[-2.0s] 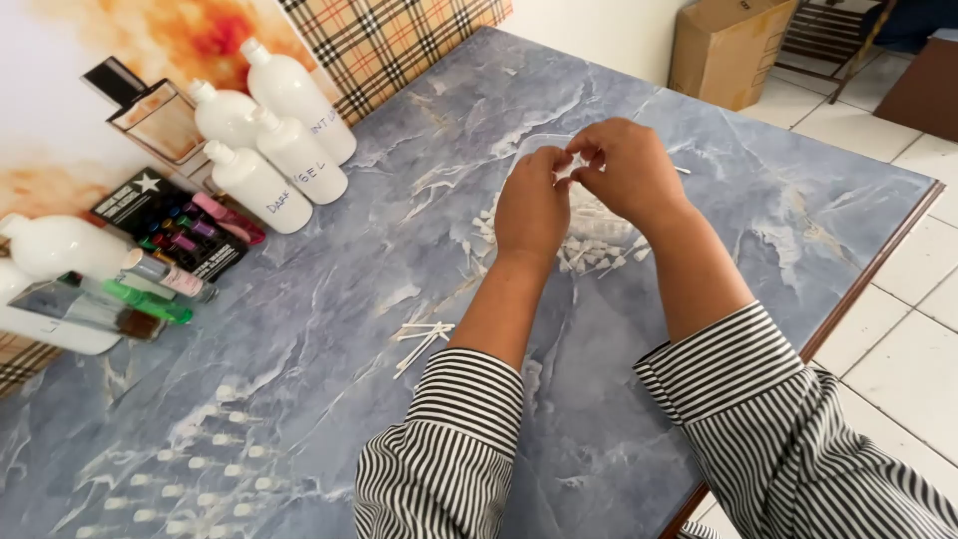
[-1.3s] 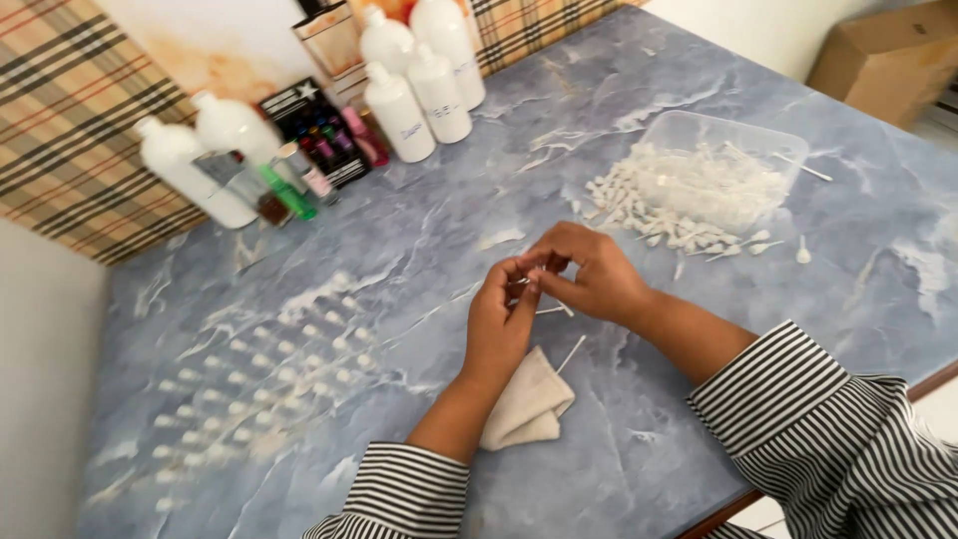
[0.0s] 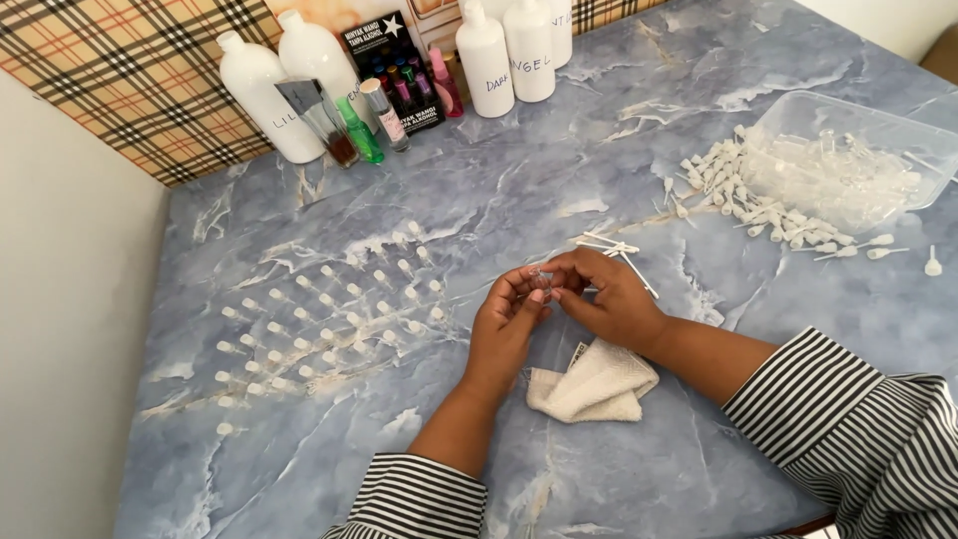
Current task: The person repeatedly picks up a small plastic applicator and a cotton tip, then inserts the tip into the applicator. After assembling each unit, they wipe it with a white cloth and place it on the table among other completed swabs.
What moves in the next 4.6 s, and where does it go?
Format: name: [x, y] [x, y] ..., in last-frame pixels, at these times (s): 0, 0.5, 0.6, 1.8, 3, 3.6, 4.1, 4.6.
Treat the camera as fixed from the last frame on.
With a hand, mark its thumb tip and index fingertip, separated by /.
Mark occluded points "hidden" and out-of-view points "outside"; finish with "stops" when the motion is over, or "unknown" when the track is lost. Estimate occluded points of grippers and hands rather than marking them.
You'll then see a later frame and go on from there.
right hand: [553, 292]/[547, 269] [553, 290]/[546, 269] [554, 290]/[546, 269] [556, 289]/[547, 268] [591, 244]/[585, 220] [554, 295]/[547, 265] [557, 293]/[554, 273] [554, 290]/[555, 277]

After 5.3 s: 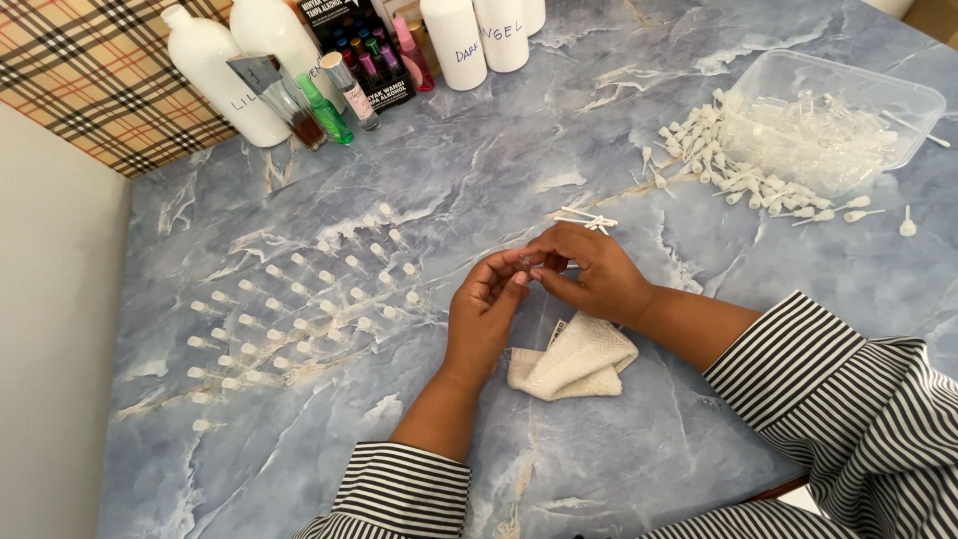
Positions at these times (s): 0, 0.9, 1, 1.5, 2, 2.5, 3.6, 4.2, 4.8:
small clear vial: [528, 265] [519, 257] [514, 257] [516, 263] [515, 261] stops
white cloth: [573, 361] [573, 361] [573, 361] [573, 361] [573, 361] [573, 361] [577, 363] [572, 278] [542, 280]
right hand: [531, 272]/[527, 252] [536, 267]/[531, 245] [537, 267]/[533, 245] [531, 281]/[522, 257] [534, 280]/[523, 257] [535, 280]/[524, 258] [591, 338]/[590, 317] [575, 220]/[580, 224] [529, 277]/[528, 257]

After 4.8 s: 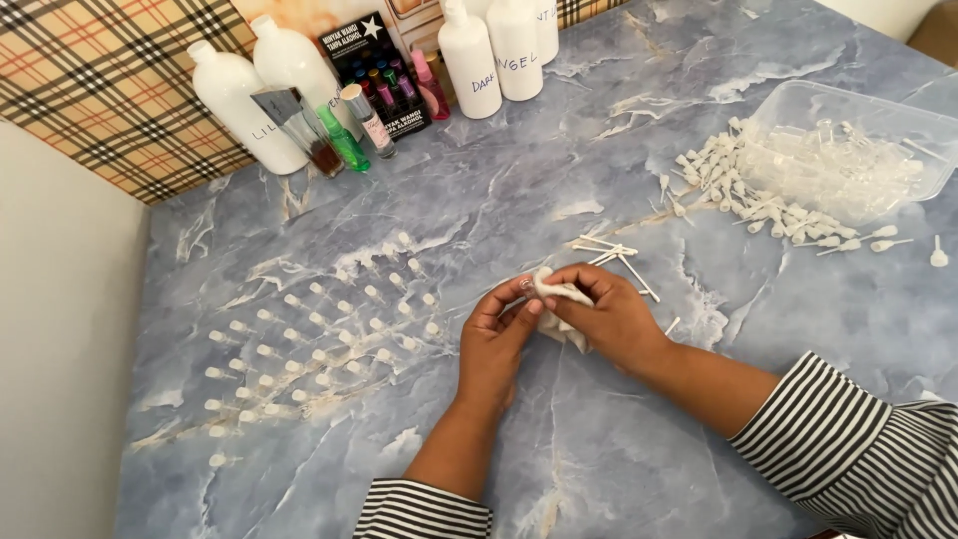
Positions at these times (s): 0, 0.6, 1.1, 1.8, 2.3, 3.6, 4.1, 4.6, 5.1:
white cloth: [561, 310] [557, 303] [561, 300] [562, 296] [553, 299] [556, 316] [555, 324] [558, 329] [560, 332]
left hand: [542, 303]/[528, 276] [536, 301]/[526, 278] [536, 300]/[531, 275] [536, 303]/[533, 289] [528, 299]/[519, 277] [533, 304]/[530, 293] [517, 300]/[519, 289] [525, 305]/[525, 293] [536, 314]/[536, 296]

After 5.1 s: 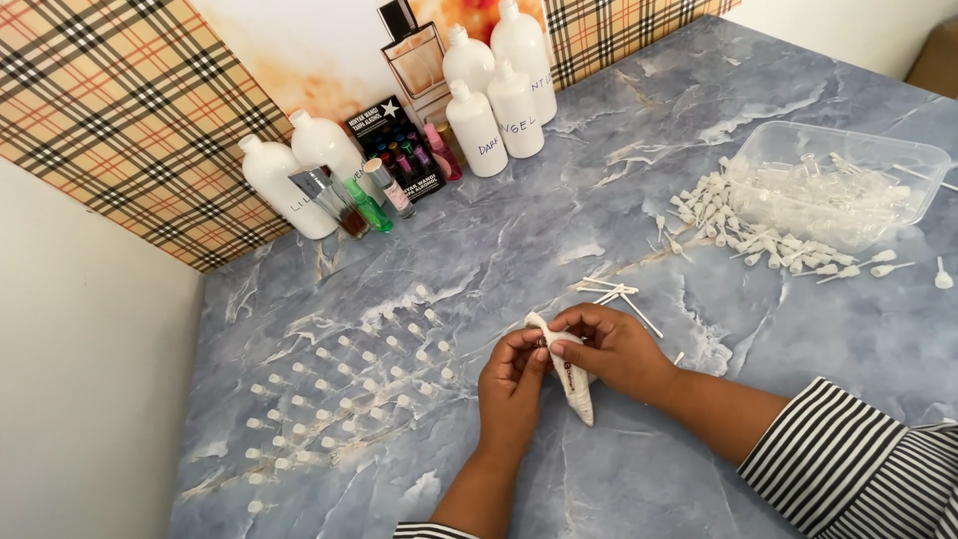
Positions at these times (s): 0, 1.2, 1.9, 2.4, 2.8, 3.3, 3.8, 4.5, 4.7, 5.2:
white cloth: [569, 368] [569, 367] [567, 365] [566, 371] [570, 374] [583, 443] [585, 416] stops
white cotton swab: hidden hidden hidden hidden hidden [591, 306] [591, 306] [579, 303] [568, 326] [560, 340]
left hand: [542, 351]/[541, 334] [541, 347]/[541, 332] [541, 344]/[537, 337] [539, 345]/[538, 340] [536, 342]/[532, 336] [515, 338]/[515, 325] [543, 346]/[538, 323] [551, 347]/[542, 324] [551, 348]/[542, 325] [561, 352]/[552, 330]
right hand: [555, 345]/[551, 330] [556, 343]/[552, 328] [556, 341]/[556, 323] [557, 342]/[557, 325] [557, 344]/[561, 330] [561, 455]/[553, 444] [611, 308]/[606, 298] [588, 294]/[600, 298] [579, 306]/[587, 315] [569, 317]/[576, 332]

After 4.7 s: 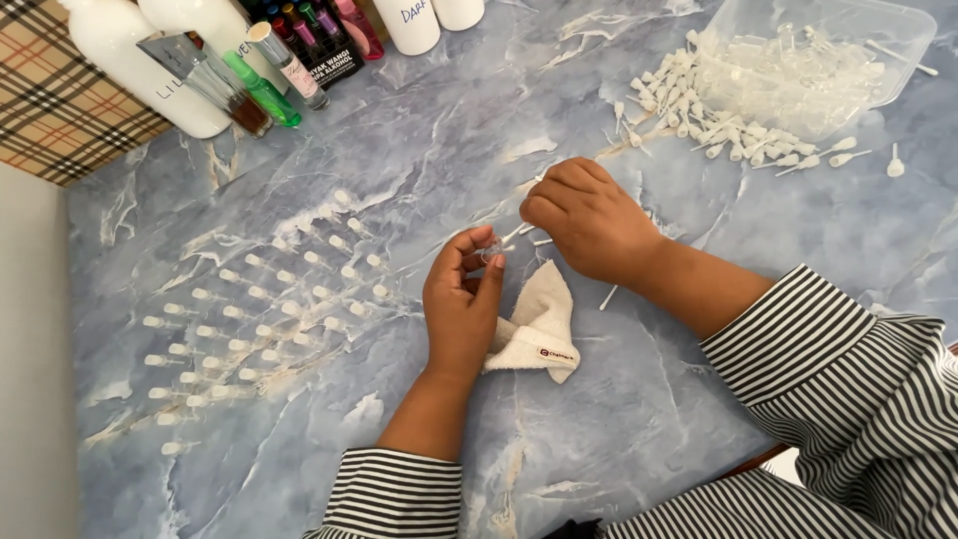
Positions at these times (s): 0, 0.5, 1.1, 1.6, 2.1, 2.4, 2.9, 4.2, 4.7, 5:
white cotton swab: [518, 232] [509, 249] [508, 246] [506, 249] [507, 250] [508, 247] [509, 248] [506, 216] stops
left hand: [499, 258]/[489, 233] [509, 263]/[499, 238] [505, 261]/[494, 239] [506, 261]/[493, 242] [505, 263]/[494, 242] [504, 263]/[496, 242] [505, 262]/[494, 241] [482, 254]/[473, 232] [512, 265]/[508, 233] [516, 274]/[512, 228]
right hand: [530, 209]/[539, 219] [519, 222]/[527, 239] [524, 227]/[523, 227] [521, 232]/[535, 237] [525, 235]/[535, 239] [525, 227]/[539, 238] [524, 230]/[540, 236] [550, 221]/[537, 219] [520, 261]/[520, 248] [520, 264]/[522, 248]

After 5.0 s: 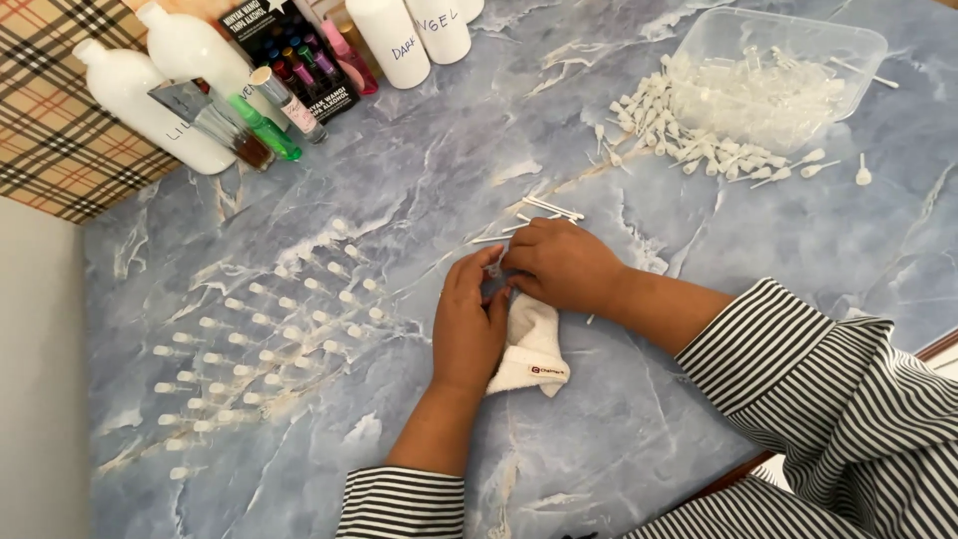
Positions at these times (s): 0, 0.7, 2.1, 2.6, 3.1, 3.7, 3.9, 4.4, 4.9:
white cloth: [530, 352] [530, 352] [530, 352] [530, 352] [549, 338] [557, 348] [549, 318] [558, 350] [562, 349]
small plastic applicator cap: hidden [623, 134] [567, 149] [491, 287] [488, 309] [498, 310] [509, 312] [508, 320] [511, 320]
left hand: [504, 293]/[498, 249] [574, 221]/[566, 178] [576, 182]/[558, 152] [491, 293]/[490, 279] [491, 315]/[491, 303] [497, 316]/[498, 302] [508, 319]/[504, 304] [514, 325]/[496, 305] [515, 325]/[496, 302]
right hand: [509, 283]/[511, 268] [633, 139]/[627, 130] [574, 162]/[573, 142] [501, 296]/[499, 278] [525, 307]/[528, 283] [534, 313]/[532, 303] [524, 276]/[519, 275] [516, 316]/[515, 318] [522, 320]/[520, 315]

